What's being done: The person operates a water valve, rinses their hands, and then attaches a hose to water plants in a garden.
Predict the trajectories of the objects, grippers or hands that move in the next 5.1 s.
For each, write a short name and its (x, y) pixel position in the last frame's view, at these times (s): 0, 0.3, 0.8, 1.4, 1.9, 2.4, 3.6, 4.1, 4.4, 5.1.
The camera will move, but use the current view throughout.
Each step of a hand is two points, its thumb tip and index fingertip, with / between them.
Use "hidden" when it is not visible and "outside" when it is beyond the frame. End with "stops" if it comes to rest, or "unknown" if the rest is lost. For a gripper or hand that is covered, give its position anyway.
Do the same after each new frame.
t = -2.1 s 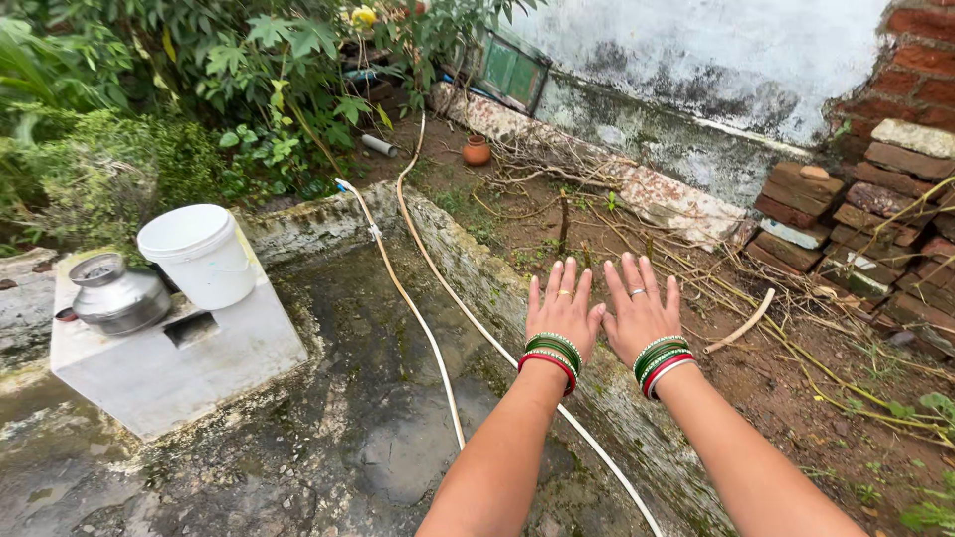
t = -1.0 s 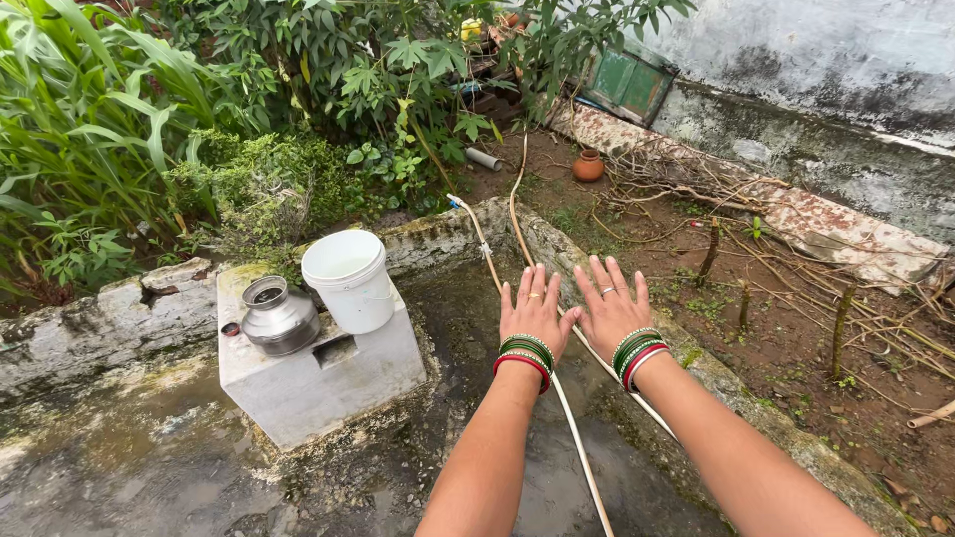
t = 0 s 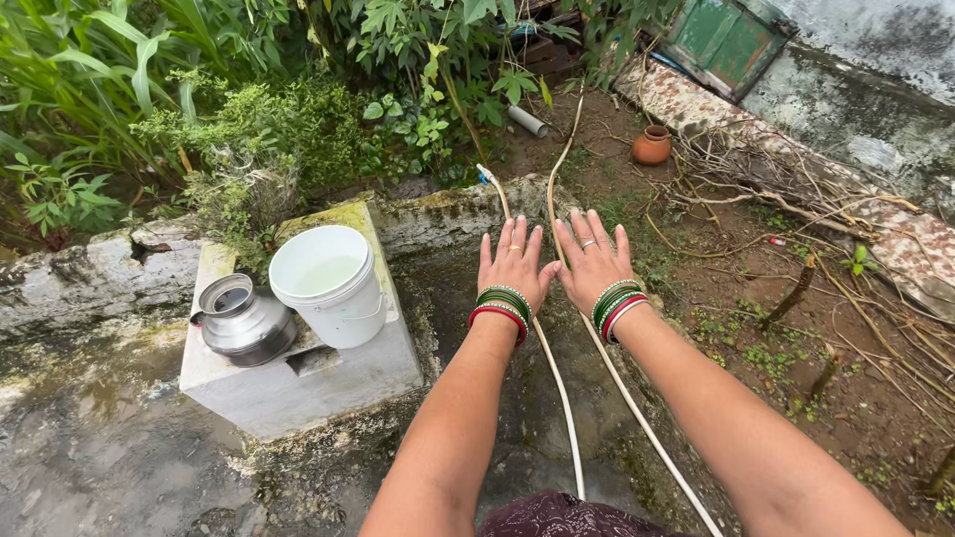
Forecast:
left hand: (557, 263)/(536, 225) (560, 222)/(539, 193) (539, 184)/(522, 163) (493, 127)/(480, 113) (493, 94)/(480, 81) (492, 80)/(478, 71) (442, 79)/(439, 71) (449, 69)/(443, 62) (456, 78)/(449, 72) (467, 143)/(464, 136)
right hand: (559, 267)/(561, 222) (562, 231)/(562, 190) (541, 195)/(542, 161) (495, 136)/(497, 110) (496, 100)/(494, 76) (493, 88)/(488, 67) (446, 85)/(449, 69) (456, 76)/(457, 61) (461, 87)/(460, 73) (469, 147)/(469, 140)

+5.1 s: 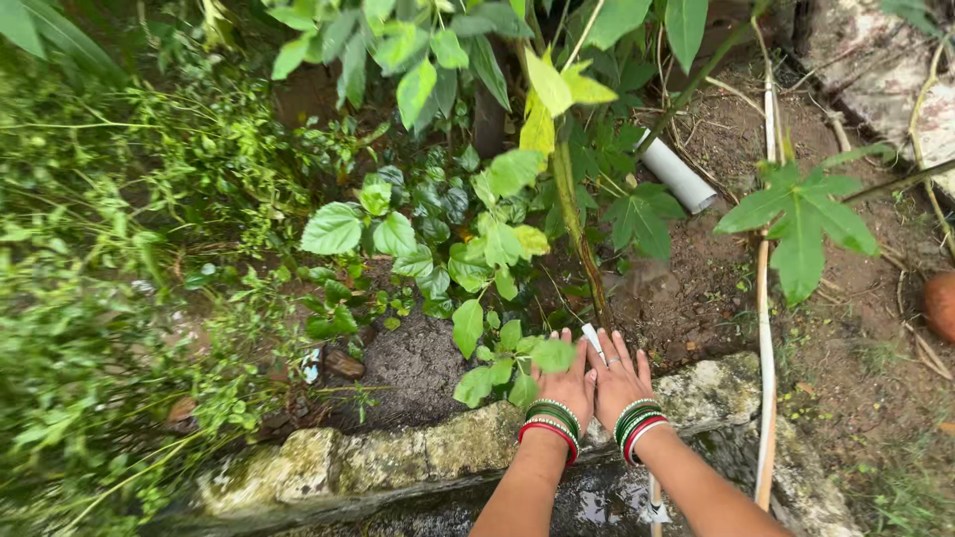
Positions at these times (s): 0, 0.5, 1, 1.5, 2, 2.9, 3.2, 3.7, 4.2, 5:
white hose with blue-handled valve nozzle: (595, 343) (595, 343) (603, 350) (612, 357) (625, 355) (659, 362) (660, 361) (651, 354) stops
left hand: (592, 372)/(580, 336) (578, 348)/(567, 316) (574, 362)/(565, 331) (598, 351)/(594, 340) (631, 363)/(613, 345) (608, 339)/(600, 327) (606, 340)/(601, 332) (642, 347)/(635, 327) (648, 356)/(632, 329) (649, 353)/(629, 334)
right hand: (594, 372)/(589, 338) (581, 354)/(589, 319) (587, 366)/(592, 331) (606, 380)/(617, 343) (625, 398)/(633, 344) (673, 380)/(653, 345) (676, 381)/(656, 344) (663, 375)/(651, 343) (659, 370)/(651, 341) (659, 367)/(652, 339)

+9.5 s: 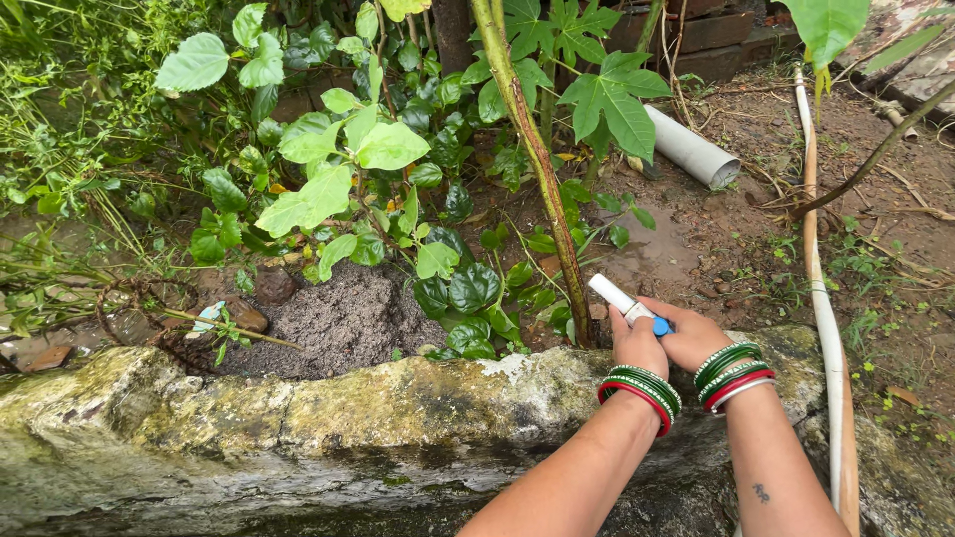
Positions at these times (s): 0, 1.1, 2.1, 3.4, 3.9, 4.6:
left hand: (641, 315)/(611, 301) (660, 313)/(628, 298) (657, 315)/(624, 301) (651, 318)/(621, 304) (651, 321)/(623, 304) (638, 316)/(611, 303)
right hand: (649, 331)/(639, 299) (665, 332)/(658, 295) (660, 332)/(652, 299) (655, 333)/(648, 303) (655, 333)/(647, 303) (644, 331)/(635, 301)

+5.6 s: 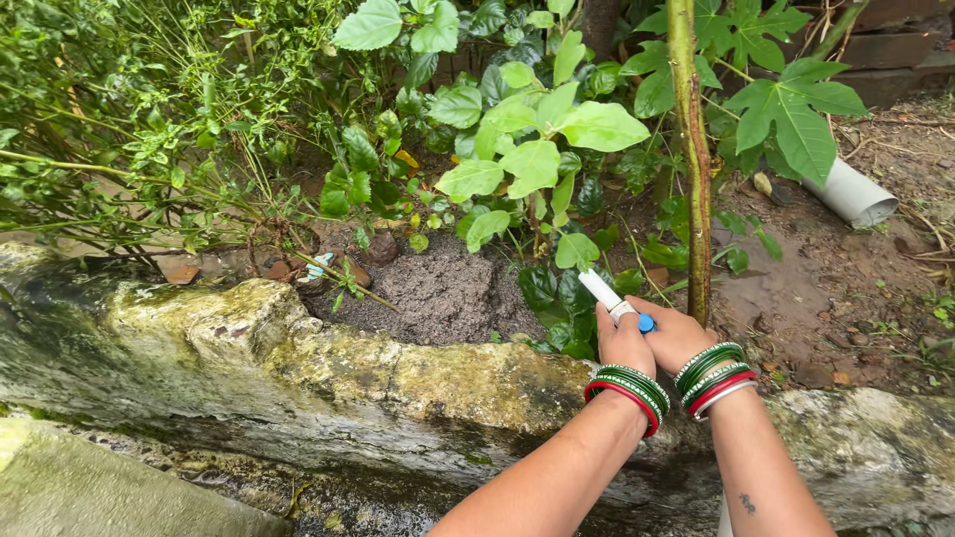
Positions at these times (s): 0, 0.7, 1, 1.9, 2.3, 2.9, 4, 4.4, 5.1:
white hose with blue-handled valve nozzle: (625, 313) (627, 308) (629, 307) (577, 288) (592, 287) (590, 296) (591, 300) stops
left hand: (628, 312)/(604, 298) (630, 308)/(606, 294) (631, 306)/(604, 295) (583, 288)/(567, 275) (596, 283)/(574, 280) (593, 282)/(567, 290) (599, 287)/(577, 296) (601, 293)/(583, 305) (598, 298)/(577, 308)
right hand: (628, 327)/(626, 297) (634, 324)/(634, 296) (637, 322)/(635, 293) (587, 304)/(585, 282) (597, 302)/(604, 280) (605, 313)/(618, 303) (596, 315)/(614, 306) (594, 319)/(613, 308) (595, 324)/(618, 307)

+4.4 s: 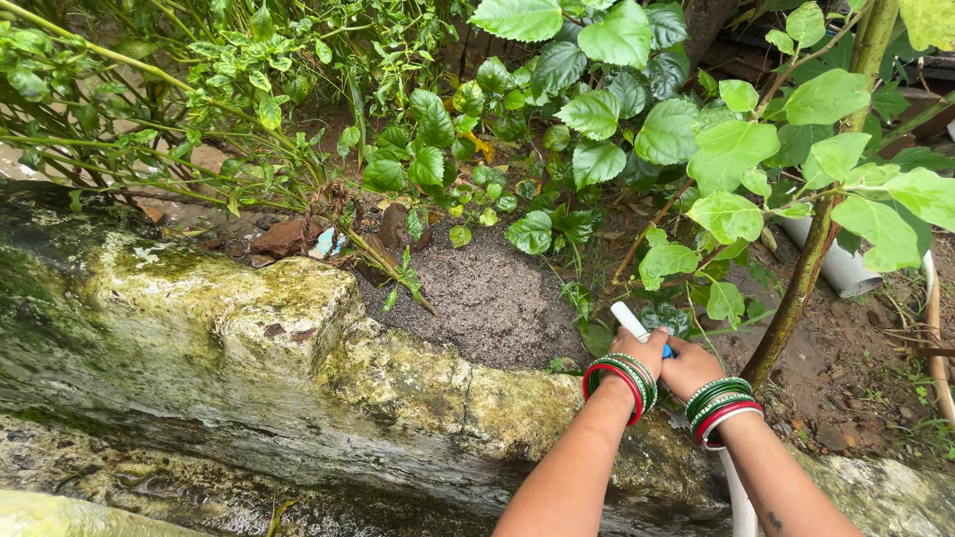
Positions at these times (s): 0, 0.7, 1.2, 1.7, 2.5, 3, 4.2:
white hose with blue-handled valve nozzle: (643, 336) (647, 339) (647, 339) (647, 339) (646, 339) (646, 340) (669, 375)
right hand: (653, 354)/(662, 343) (653, 360)/(667, 342) (651, 361)/(667, 342) (652, 358)/(669, 341) (651, 359)/(667, 344) (651, 362)/(666, 345) (714, 422)/(742, 378)

